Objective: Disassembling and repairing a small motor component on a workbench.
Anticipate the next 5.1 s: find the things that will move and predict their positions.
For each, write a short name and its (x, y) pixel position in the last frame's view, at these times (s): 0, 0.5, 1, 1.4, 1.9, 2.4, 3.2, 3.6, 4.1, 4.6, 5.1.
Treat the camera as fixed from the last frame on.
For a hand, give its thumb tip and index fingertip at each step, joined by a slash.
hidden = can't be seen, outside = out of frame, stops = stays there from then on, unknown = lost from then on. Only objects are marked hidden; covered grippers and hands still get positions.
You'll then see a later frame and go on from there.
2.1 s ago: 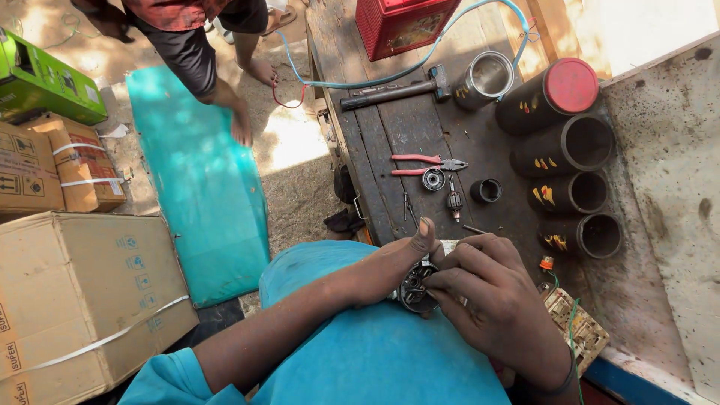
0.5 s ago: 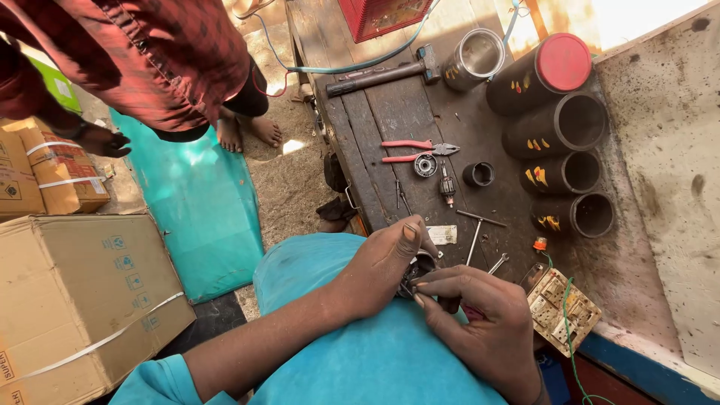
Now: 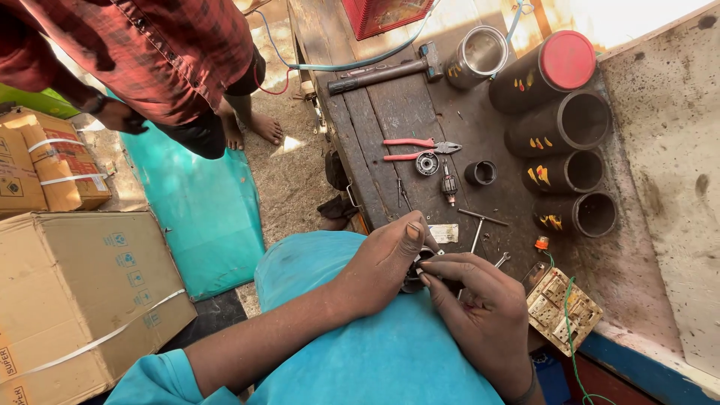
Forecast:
round metal motor housing: (416, 270) (414, 265) (413, 266) (418, 263) (413, 259) (413, 266) (411, 254) (409, 255) (411, 258) stops
left hand: (418, 223)/(425, 249) (411, 218)/(421, 245) (413, 217)/(421, 241) (401, 216)/(426, 242) (396, 224)/(423, 238) (402, 223)/(421, 247) (396, 212)/(420, 234) (393, 212)/(420, 234) (401, 210)/(421, 236) (411, 215)/(419, 240) (407, 212)/(417, 240)
right hand: (426, 279)/(425, 265) (428, 273)/(425, 259) (417, 281)/(418, 264) (403, 308)/(412, 295) (394, 314)/(410, 261) (398, 299)/(410, 275) (394, 298)/(407, 256) (406, 301)/(425, 257) (412, 292)/(419, 275) (419, 273)/(411, 263) (413, 270)/(409, 258)

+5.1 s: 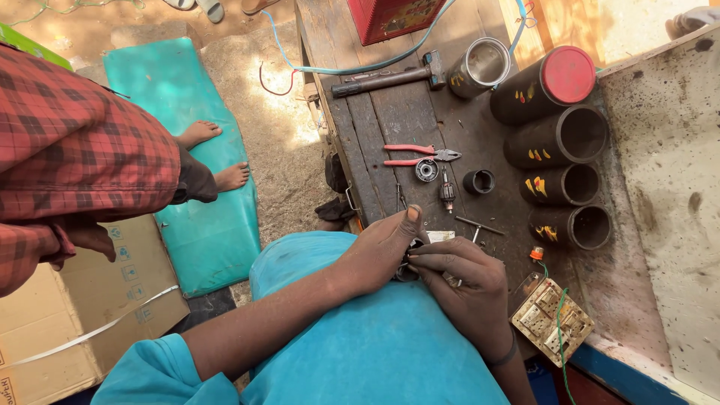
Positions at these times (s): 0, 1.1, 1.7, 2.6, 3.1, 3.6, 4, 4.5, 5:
round metal motor housing: (411, 260) (407, 256) (413, 249) (419, 227) stops
left hand: (413, 211)/(421, 240) (411, 206)/(412, 240) (409, 212)/(416, 239) (408, 227)/(418, 207) (406, 227)/(416, 203) (403, 221)/(418, 200) (403, 216)/(418, 199) (409, 220)/(424, 195) (410, 228)/(422, 193)
right hand: (417, 268)/(414, 257) (416, 268)/(407, 262) (414, 267)/(409, 259) (434, 250)/(444, 242) (433, 243)/(440, 226) (417, 237)/(423, 224) (418, 245)/(423, 228) (422, 240)/(428, 223) (425, 239)/(428, 224)

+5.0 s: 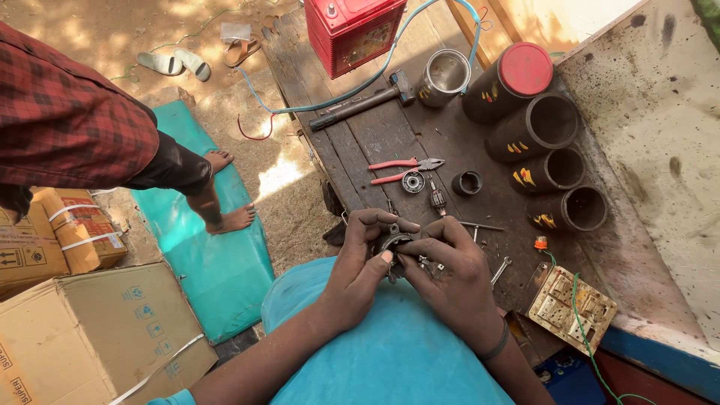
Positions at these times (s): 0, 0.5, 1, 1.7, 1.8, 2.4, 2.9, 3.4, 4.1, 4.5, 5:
round metal motor housing: (394, 251) (389, 254) (395, 258) (385, 278) (390, 276) (391, 277) (390, 275) (388, 271) (396, 266) (393, 269) (390, 268)
left hand: (386, 255)/(392, 219) (386, 253)/(388, 216) (386, 253)/(394, 226) (374, 230)/(399, 244) (375, 226)/(406, 254) (379, 234)/(412, 257) (376, 232)/(402, 244) (373, 230)/(399, 238) (379, 223)/(403, 233) (384, 226)/(400, 238) (382, 225)/(397, 239)
right hand: (404, 262)/(404, 247) (399, 263)/(400, 249) (396, 274)/(400, 258) (459, 284)/(452, 272) (453, 284)/(448, 268) (394, 286)/(391, 272) (392, 287)/(384, 274) (393, 288)/(382, 268) (402, 298)/(401, 283) (403, 302)/(398, 284) (395, 296)/(393, 284)

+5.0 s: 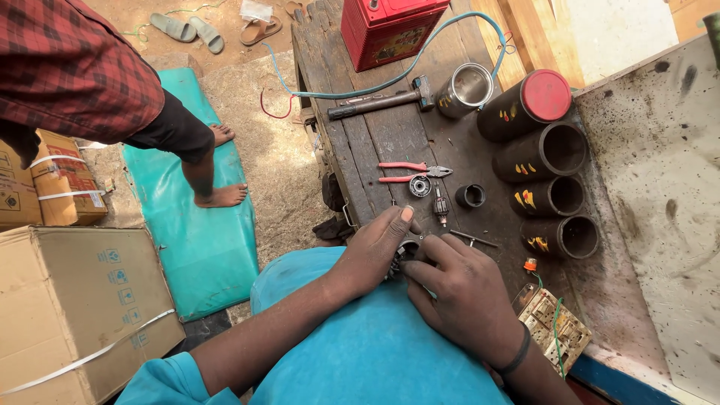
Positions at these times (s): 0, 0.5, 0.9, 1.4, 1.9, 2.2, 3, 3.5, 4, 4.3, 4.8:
left hand: (405, 213)/(413, 232) (396, 208)/(416, 239) (402, 211)/(416, 237) (399, 209)/(414, 236) (400, 213)/(415, 237) (397, 205)/(422, 245) (402, 210)/(419, 249) stops
right hand: (410, 284)/(409, 272) (412, 270)/(398, 265) (420, 276)/(412, 258) (422, 277)/(425, 260) (415, 269)/(410, 255) (409, 269)/(407, 257) (405, 268)/(401, 253) (400, 265)/(398, 252) (404, 272)/(401, 256) stops

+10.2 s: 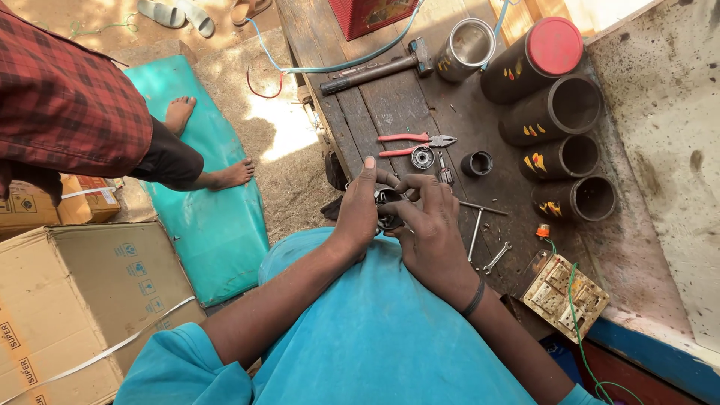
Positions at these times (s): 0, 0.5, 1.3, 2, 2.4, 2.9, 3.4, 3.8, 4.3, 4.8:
round metal motor housing: (388, 210) (389, 210) (408, 191) (411, 196) (404, 193) (365, 198) (386, 170) (390, 140) (397, 134) (395, 131)
red round lid: (555, 46) (555, 46) (555, 46) (555, 46) (555, 46) (555, 46) (514, 28) (524, 18) (523, 20) outside
left hand: (366, 160)/(395, 187) (368, 160)/(394, 185) (406, 198)/(407, 175) (404, 210)/(410, 168) (394, 208)/(396, 181) (363, 203)/(365, 183) (377, 169)/(394, 138) (382, 141)/(405, 122) (388, 133)/(413, 118) (385, 129)/(411, 116)
right hand: (399, 229)/(386, 213) (387, 234)/(382, 213) (404, 210)/(411, 200) (396, 215)/(409, 205) (394, 208)/(406, 201) (388, 215)/(388, 190) (506, 70)/(510, 16) (508, 71)/(520, 14) (511, 75)/(517, 17) (516, 55)/outside

